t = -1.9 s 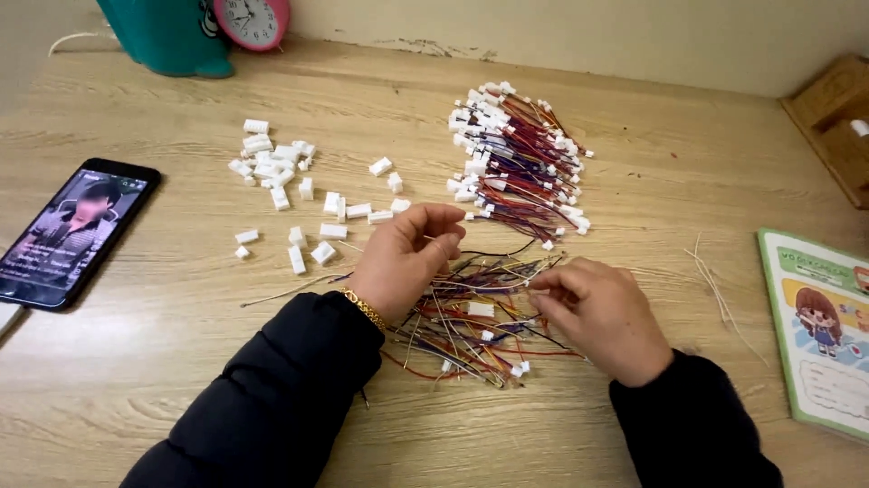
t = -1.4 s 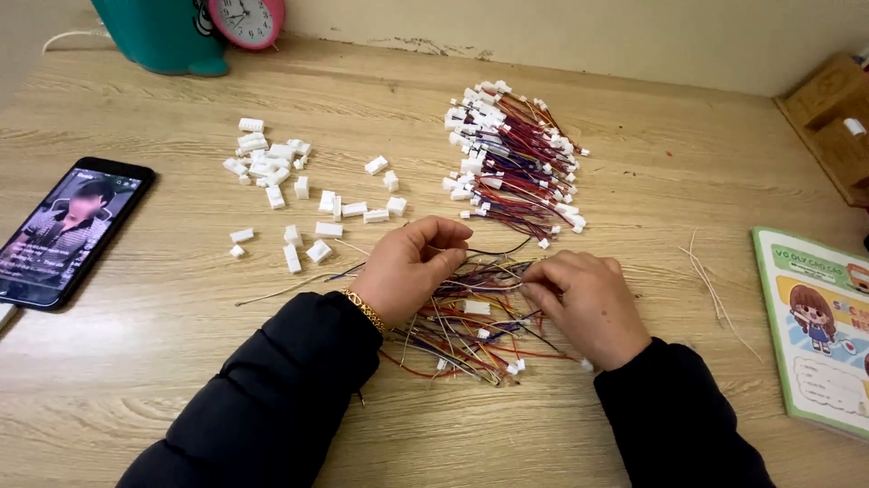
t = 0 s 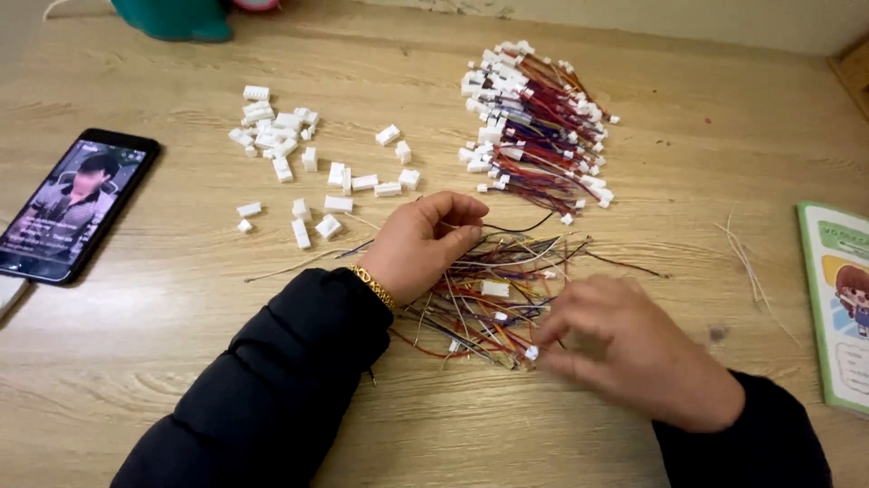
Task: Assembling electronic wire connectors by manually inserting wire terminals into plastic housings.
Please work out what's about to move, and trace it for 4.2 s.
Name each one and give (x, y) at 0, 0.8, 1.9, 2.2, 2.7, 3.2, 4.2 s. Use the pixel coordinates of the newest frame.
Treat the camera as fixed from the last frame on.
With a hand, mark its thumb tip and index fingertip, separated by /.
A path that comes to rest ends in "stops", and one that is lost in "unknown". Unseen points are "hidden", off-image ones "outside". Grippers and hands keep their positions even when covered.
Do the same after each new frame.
red and purple wire pair with white plug: hidden (520, 301) (518, 300) (526, 297) (599, 233) (512, 225) (507, 224)
left hand: (478, 231)/(484, 218) (478, 233)/(485, 220) (477, 236)/(484, 223) (476, 236)/(485, 223) (475, 202)/(484, 199) (506, 225)/(511, 217) (489, 221)/(497, 224)
right hand: (533, 367)/(538, 351) (558, 317)/(546, 311) (560, 316)/(553, 310) (576, 302)/(555, 299) (680, 236)/(655, 231) (539, 229)/(526, 184) (529, 231)/(522, 221)

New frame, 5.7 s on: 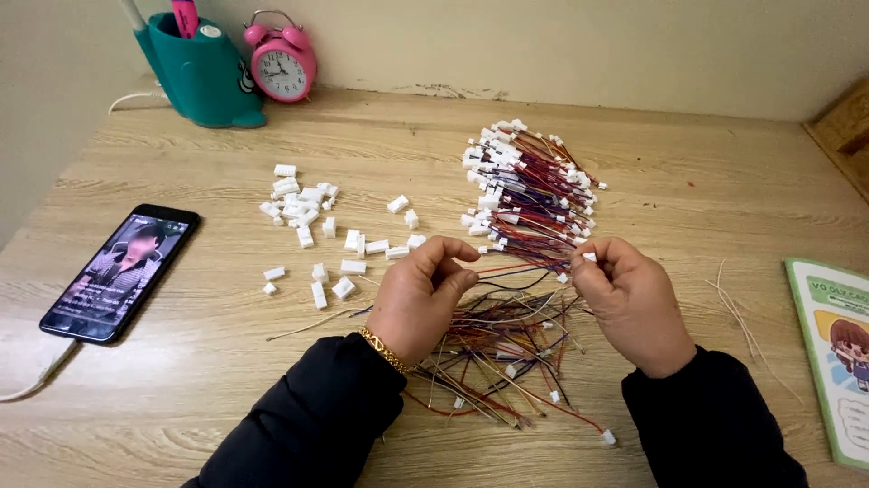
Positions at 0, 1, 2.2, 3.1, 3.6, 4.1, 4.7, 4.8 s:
red and purple wire pair with white plug: (523, 268) (497, 287) (528, 275) (519, 289) (517, 287) (519, 294) stops
small white connector housing: (270, 287) (270, 287) (483, 248) (489, 283) (490, 285) (494, 291) stops
left hand: (472, 277)/(475, 259) (483, 286)/(477, 259) (472, 264)/(483, 263) (479, 279)/(493, 276) (479, 282)/(491, 277) (485, 286)/(495, 283) stops
right hand: (574, 266)/(572, 262) (506, 295)/(502, 300) (533, 279)/(525, 278) (524, 295)/(521, 302) (523, 298)/(520, 298) (526, 298)/(529, 305) (526, 297)/(530, 306) (525, 302)/(529, 313)

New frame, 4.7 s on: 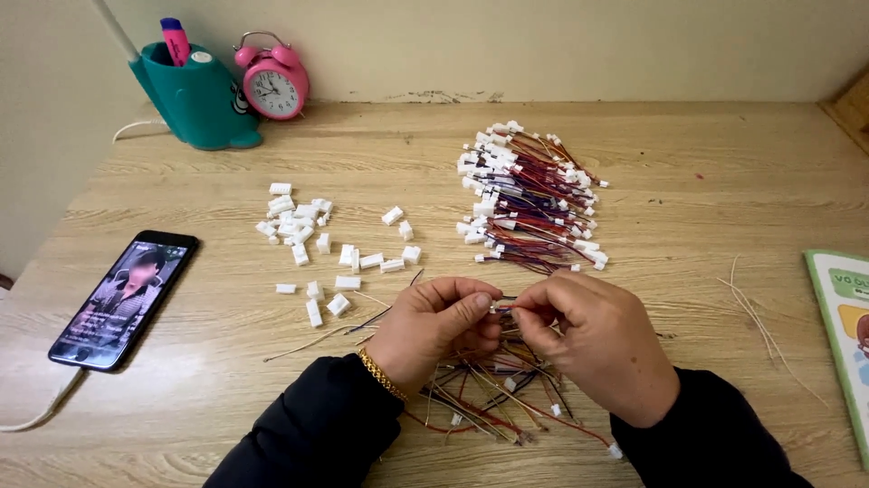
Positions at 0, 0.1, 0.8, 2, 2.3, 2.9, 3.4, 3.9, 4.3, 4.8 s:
right hand: (521, 307)/(525, 317) (520, 313)/(524, 324) (525, 298)/(517, 293) (526, 316)/(528, 321) (526, 317)/(531, 323) (526, 319)/(533, 327) (525, 318)/(531, 331) (518, 320)/(518, 320) (513, 329)/(518, 326) (518, 319)/(525, 330)

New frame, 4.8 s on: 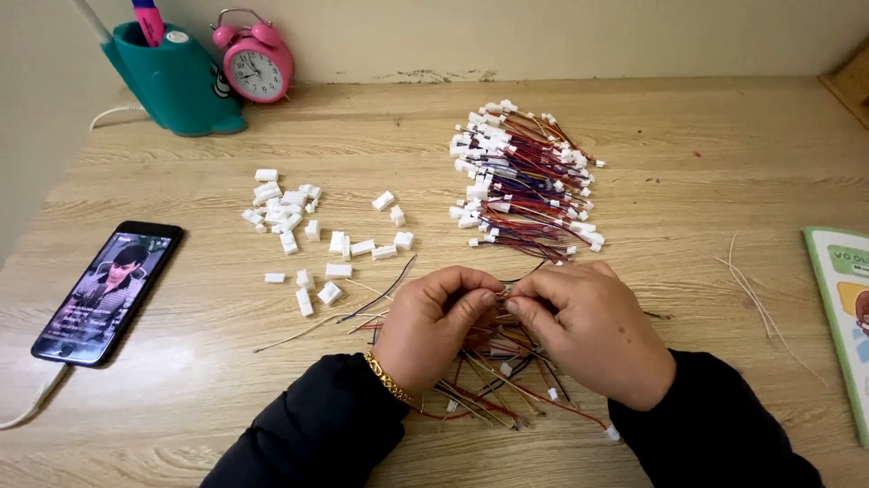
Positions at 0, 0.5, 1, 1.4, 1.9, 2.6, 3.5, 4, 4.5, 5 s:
red and purple wire pair with white plug: (513, 293) (511, 240) (516, 203) hidden hidden hidden hidden hidden hidden hidden
small white connector housing: (501, 291) (489, 234) (491, 204) hidden hidden hidden hidden hidden hidden hidden
red and black wire pair with white plug: hidden hidden hidden hidden hidden (525, 324) (527, 337) (530, 266) (520, 271) (512, 265)
left hand: (491, 296)/(500, 293) (451, 256)/(449, 225) (441, 263)/(448, 236) (447, 269)/(457, 246) (490, 343)/(489, 324) (479, 333)/(472, 330) (489, 357)/(488, 346) (463, 277)/(477, 264) (461, 266)/(484, 270) (482, 295)/(472, 253)
right hand: (512, 303)/(520, 314) (513, 248)/(510, 248) (515, 208)/(508, 188) (545, 346)/(538, 332) (531, 357)/(527, 340) (554, 353)/(533, 327) (551, 327)/(548, 328) (588, 264)/(590, 258) (574, 279)/(574, 272) (575, 274)/(577, 264)

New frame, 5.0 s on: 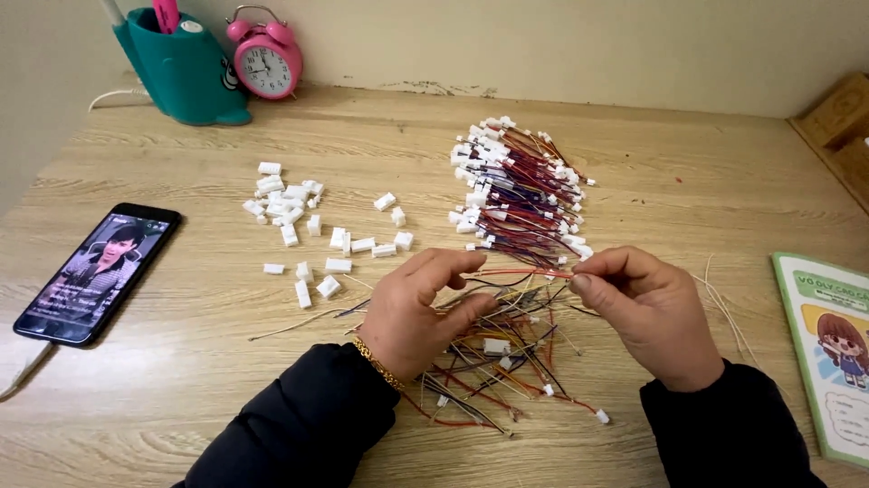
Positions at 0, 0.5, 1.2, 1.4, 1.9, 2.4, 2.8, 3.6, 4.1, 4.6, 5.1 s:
red and black wire pair with white plug: (519, 272) (523, 282) (518, 291) (502, 290) (484, 289) (491, 282) (494, 282) (493, 283) (498, 282) (503, 287) (503, 293)
small white connector housing: hidden hidden hidden hidden hidden hidden hidden hidden (349, 182) (475, 289) (483, 297)
left hand: (491, 299)/(484, 258) (481, 288)/(482, 278) (472, 289)/(476, 286) (468, 287)/(473, 284) (477, 287)/(478, 286) (275, 239)/(288, 231) (301, 193)/(311, 190) (323, 196)/(317, 204) (352, 184)/(349, 181) (470, 294)/(472, 278) (474, 301)/(479, 288)
right hand: (577, 285)/(578, 275) (572, 288)/(573, 281) (566, 297)/(561, 283) (540, 289)/(540, 269) (493, 297)/(488, 300) (509, 289)/(505, 294) (515, 288)/(509, 289) (515, 290)/(508, 291) (520, 285)/(514, 288) (514, 296)/(513, 307) (508, 302)/(508, 313)

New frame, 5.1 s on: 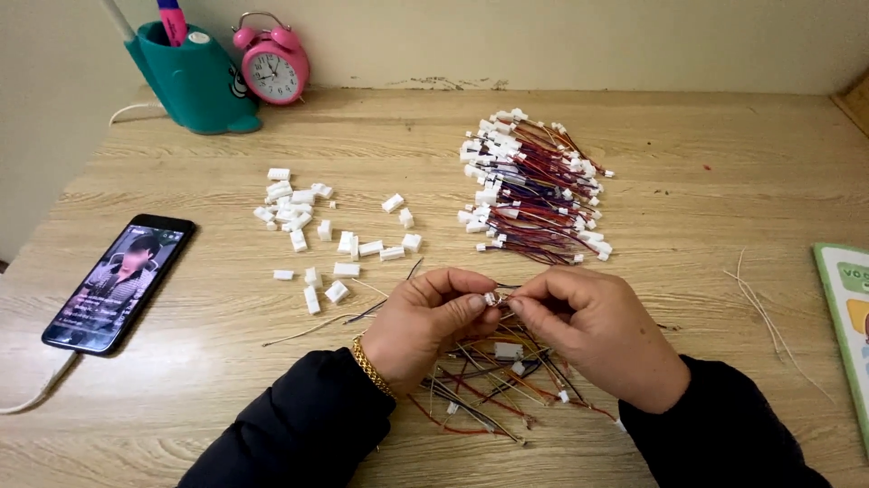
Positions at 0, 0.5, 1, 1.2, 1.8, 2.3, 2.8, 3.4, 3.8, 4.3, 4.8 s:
red and black wire pair with white plug: (509, 294) (509, 302) (510, 293) (511, 293) (512, 304) (512, 306) (507, 306) (521, 263) (538, 221) hidden hidden
small white connector housing: (490, 298) (493, 302) (487, 296) (486, 297) (490, 303) (494, 307) (493, 305) (503, 261) (521, 217) hidden hidden
left hand: (480, 303)/(486, 289) (483, 304)/(486, 291) (478, 301)/(481, 286) (478, 301)/(482, 285) (484, 307)/(485, 291) (487, 312)/(489, 294) (489, 308)/(491, 289) (422, 241)/(417, 222) (326, 195)/(320, 188) (328, 191)/(320, 198) (320, 188)/(319, 190)
right hand: (515, 304)/(515, 316) (515, 310)/(516, 321) (521, 297)/(514, 291) (521, 293)/(521, 287) (519, 310)/(525, 318) (515, 315)/(518, 324) (511, 312)/(513, 316) (524, 266)/(520, 275) (537, 224)/(537, 221) (558, 260)/(548, 250) (569, 303)/(557, 292)

